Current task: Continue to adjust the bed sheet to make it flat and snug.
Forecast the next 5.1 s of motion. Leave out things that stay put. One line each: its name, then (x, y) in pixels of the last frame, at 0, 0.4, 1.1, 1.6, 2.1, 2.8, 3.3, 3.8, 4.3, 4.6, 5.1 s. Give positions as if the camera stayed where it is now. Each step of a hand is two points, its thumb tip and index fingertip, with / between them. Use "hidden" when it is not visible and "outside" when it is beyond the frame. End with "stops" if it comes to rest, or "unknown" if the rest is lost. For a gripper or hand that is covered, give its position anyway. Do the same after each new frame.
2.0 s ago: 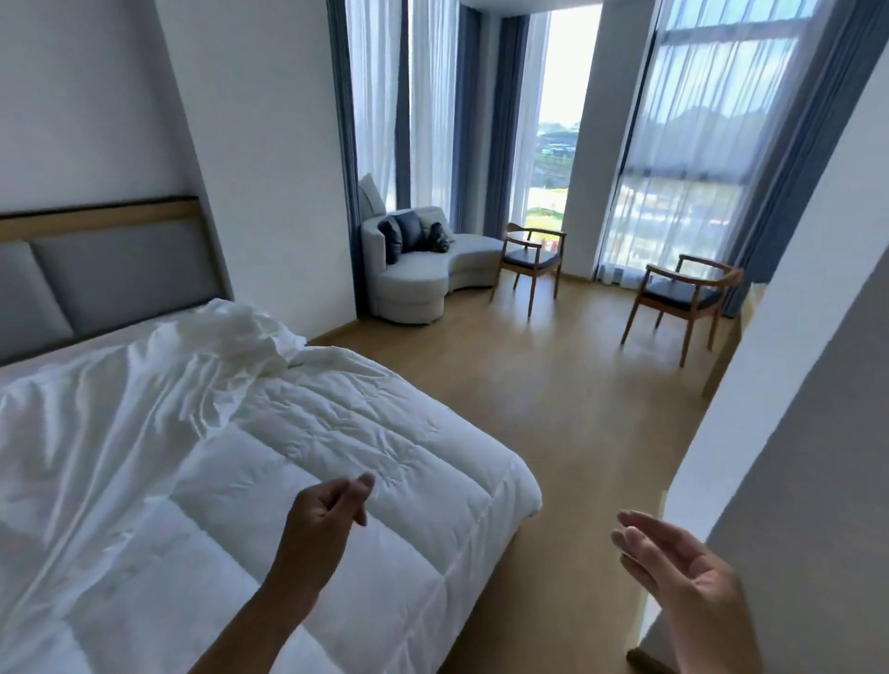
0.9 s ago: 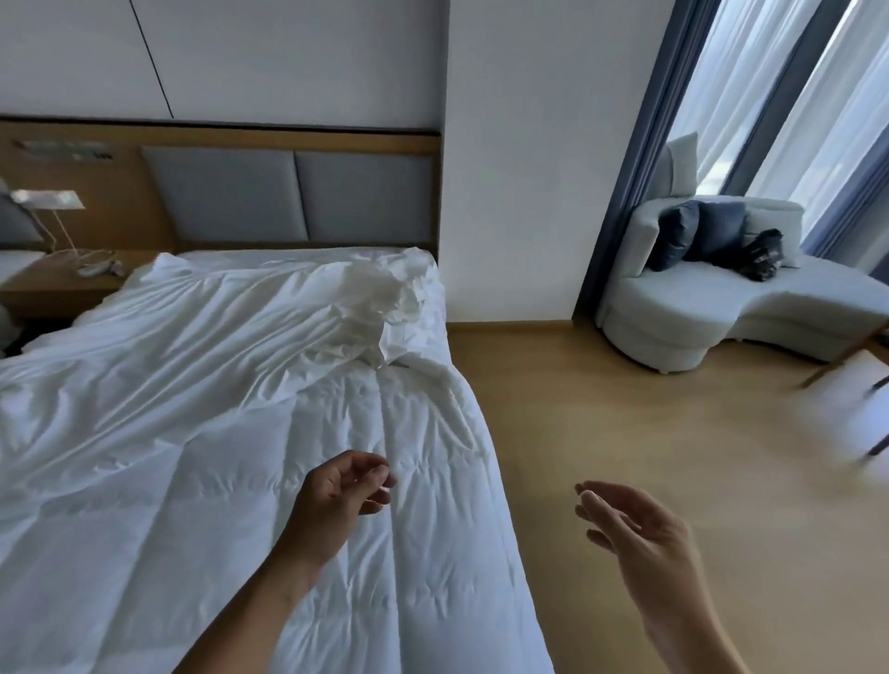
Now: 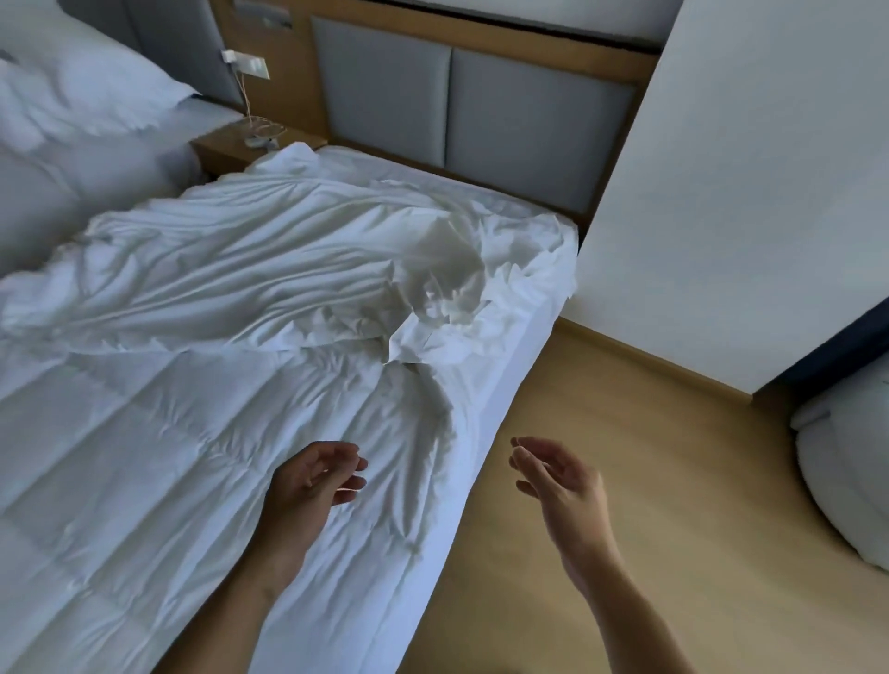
white bed sheet: (306, 264) (306, 264) (358, 271) (362, 285) (376, 290) (397, 286) (392, 277) (390, 252) (371, 250) (362, 243) (365, 236)
left hand: (351, 458)/(357, 457) (437, 399)/(435, 390) (437, 328)/(439, 331) (453, 325)/(448, 324) (449, 332)/(446, 327) (520, 265)/(517, 266) (505, 266)/(503, 264) (528, 209)/(527, 213) (513, 189)/(514, 189) (505, 179)/(510, 176) (512, 174)/(510, 179)
right hand: (518, 453)/(513, 445) (561, 376)/(553, 375) (487, 283)/(493, 286) (452, 333)/(457, 344) (515, 258)/(532, 266) (532, 266)/(535, 271) (527, 235)/(539, 241) (539, 189)/(539, 204) (543, 186)/(537, 198) (549, 154)/(539, 161) (533, 162)/(531, 172)

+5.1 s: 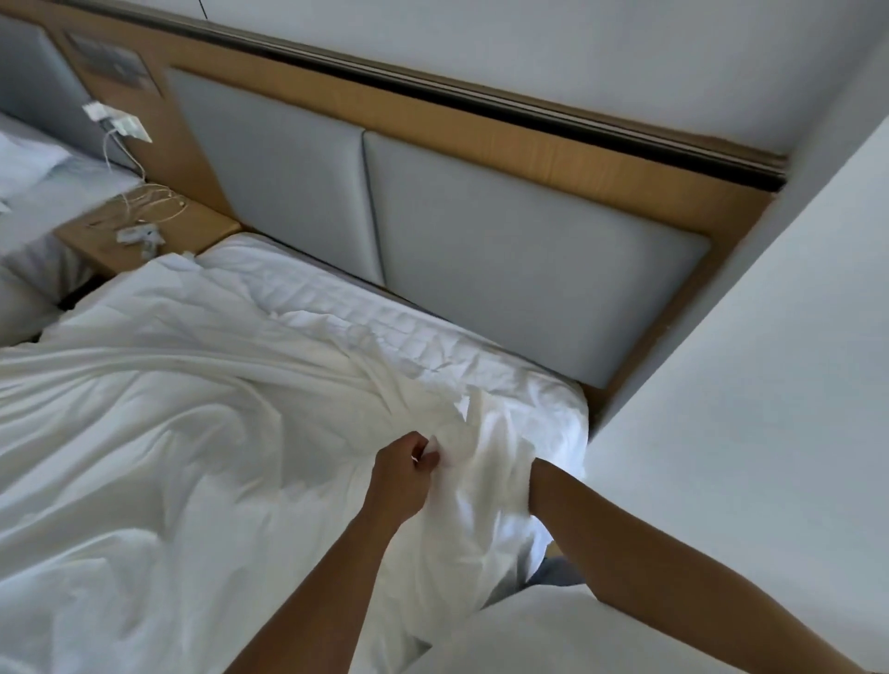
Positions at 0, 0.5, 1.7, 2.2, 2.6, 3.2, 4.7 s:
white bed sheet: (215, 459) (196, 468) (192, 479) (176, 493) (177, 491) (187, 499) (234, 460)
left hand: (431, 452)/(426, 465) (359, 513)/(349, 521) (423, 462)/(416, 478) (424, 514)/(396, 524) (409, 547)/(393, 552) (449, 508)/(450, 488) (334, 644)/(313, 621)
right hand: (473, 440)/(468, 459) (469, 454)/(458, 454) (463, 475)/(456, 477) (457, 462)/(440, 458) (442, 448)/(427, 462) (437, 439)/(431, 473) (501, 466)/(510, 458)

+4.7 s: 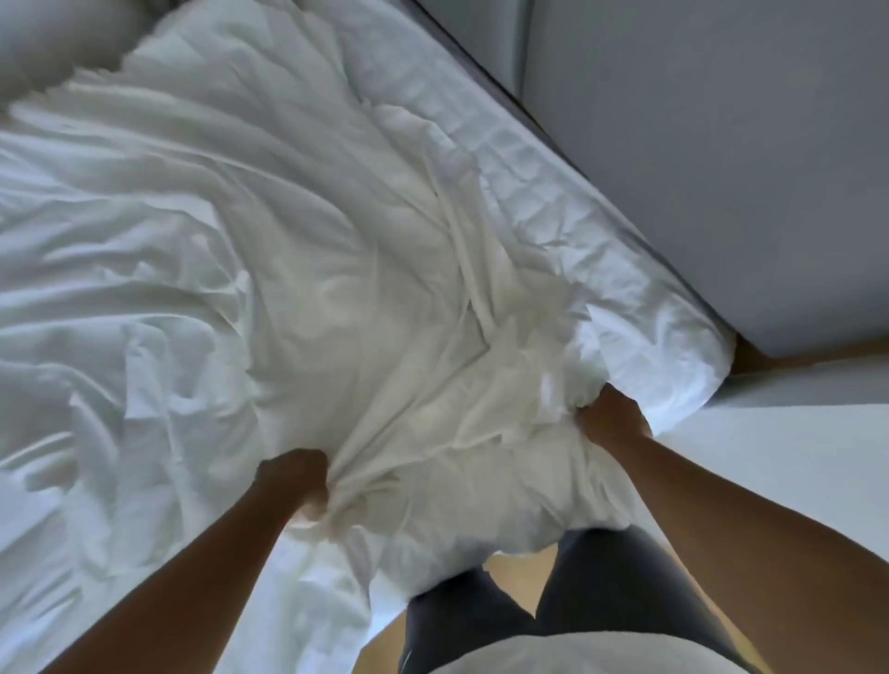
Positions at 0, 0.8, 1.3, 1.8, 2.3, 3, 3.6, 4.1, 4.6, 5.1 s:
white bed sheet: (264, 292) (229, 306) (250, 295) (310, 308) (310, 309) (269, 311) (194, 285) (225, 237) (229, 254) (213, 267)
left hand: (328, 509)/(319, 474) (207, 481)/(218, 472) (349, 382)/(357, 374) (440, 358)/(426, 355) (437, 404)/(416, 391) (390, 360)/(390, 355) (307, 390)/(298, 394) (268, 255)/(264, 275) (210, 319)/(217, 325) (288, 232)/(287, 261)
right hand: (573, 408)/(589, 399) (583, 401)/(595, 406) (593, 409)/(610, 405) (565, 411)/(589, 389) (557, 417)/(584, 389) (451, 386)/(478, 332) (314, 294)/(327, 249) (312, 292)/(332, 234) (314, 234)/(331, 207) (318, 197)/(357, 186)

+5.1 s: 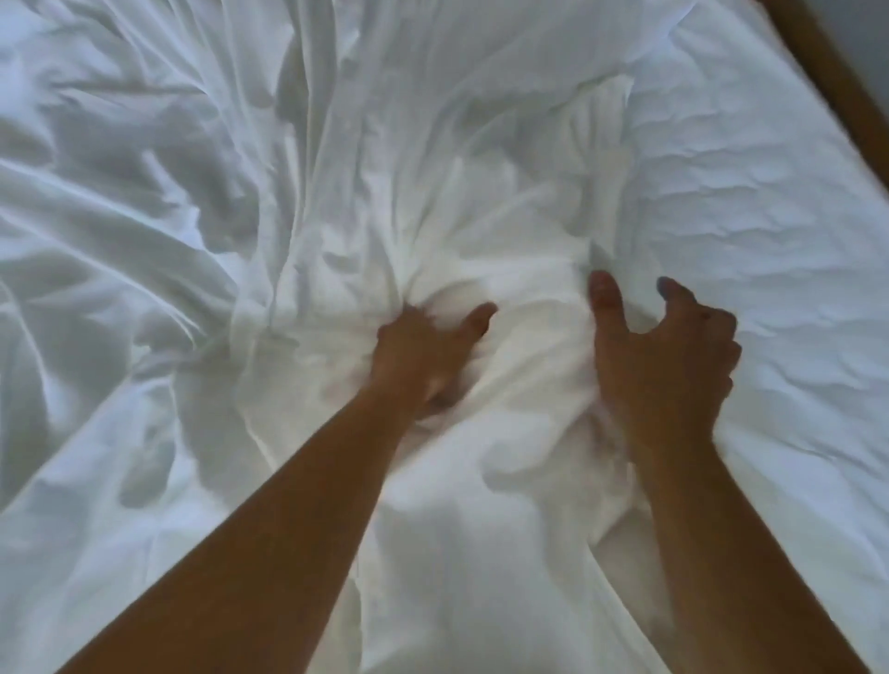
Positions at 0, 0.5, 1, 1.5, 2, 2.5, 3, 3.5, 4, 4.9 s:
white bed sheet: (333, 292) (425, 273) (466, 271) (497, 323) (449, 257) (490, 301) (467, 295) (470, 253) (434, 197) (453, 188)
left hand: (491, 301)/(448, 336) (650, 298)/(595, 263) (613, 345)/(613, 303) (367, 392)/(345, 372) (567, 262)/(569, 262) (488, 287)/(476, 286) (499, 239)/(495, 234) (493, 191)/(501, 183) (369, 154)/(368, 150) (507, 118)/(487, 105)
right hand: (598, 280)/(657, 289) (870, 214)/outside (799, 234)/(785, 244) (650, 400)/(709, 334) (527, 475)/(526, 465) (611, 332)/(659, 267) (546, 279)/(580, 238) (554, 272)/(585, 243) (557, 276)/(586, 252) (557, 275)/(587, 241)

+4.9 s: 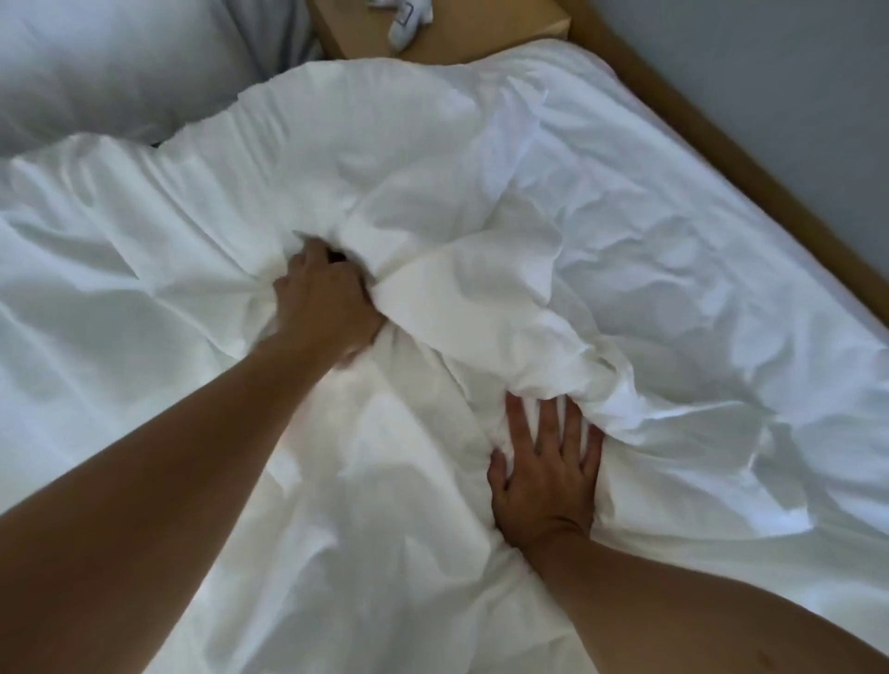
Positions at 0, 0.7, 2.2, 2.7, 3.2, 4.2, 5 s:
white bed sheet: (347, 389) (369, 355) (365, 321) (362, 420) outside outside hidden
left hand: (384, 296)/(356, 273) (403, 233)/(393, 221) (477, 349)/(482, 339) (494, 444)/(464, 400) outside outside unknown
right hand: (503, 448)/(522, 392) (503, 448)/(520, 390) (499, 446)/(519, 397) (506, 442)/(520, 403) (535, 504)/(533, 456) unknown

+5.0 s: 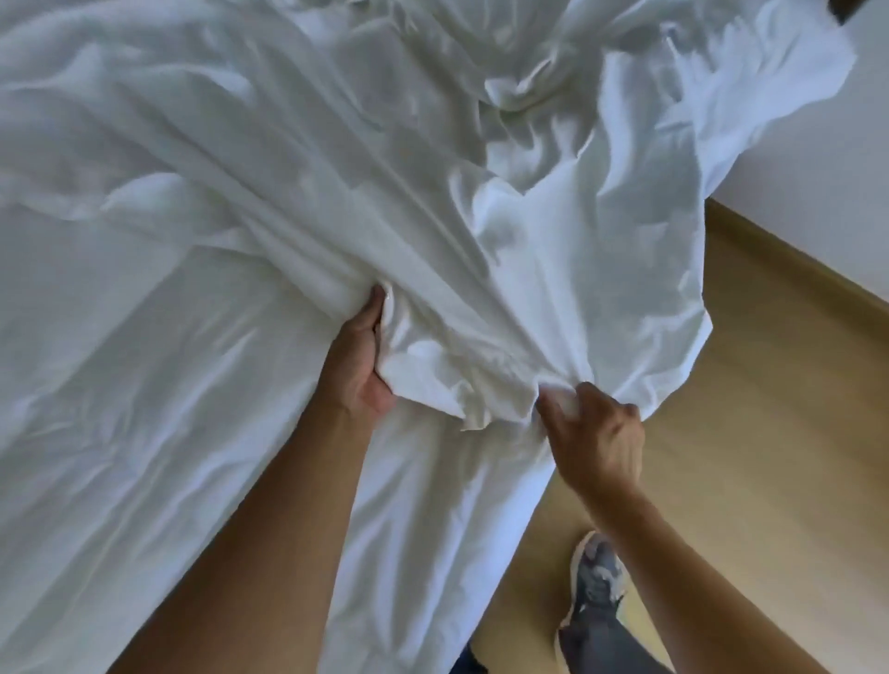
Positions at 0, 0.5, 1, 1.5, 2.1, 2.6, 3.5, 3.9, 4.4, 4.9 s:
white bed sheet: (472, 181) (399, 243) (402, 269) (313, 309) (295, 260) (260, 285) (27, 166) outside outside outside
left hand: (386, 289)/(422, 290) (419, 473)/(439, 442) (392, 433)/(415, 412) (255, 494)/(289, 481) (269, 464)/(307, 463) (112, 355)/(143, 352) (8, 337)/(59, 350) outside unknown
right hand: (544, 389)/(580, 426) (495, 426)/(519, 395) (506, 568)/(517, 523) (383, 628)/(370, 595) (265, 526)/(313, 489) (275, 529)/(325, 491) (10, 379)/(35, 324) outside unknown

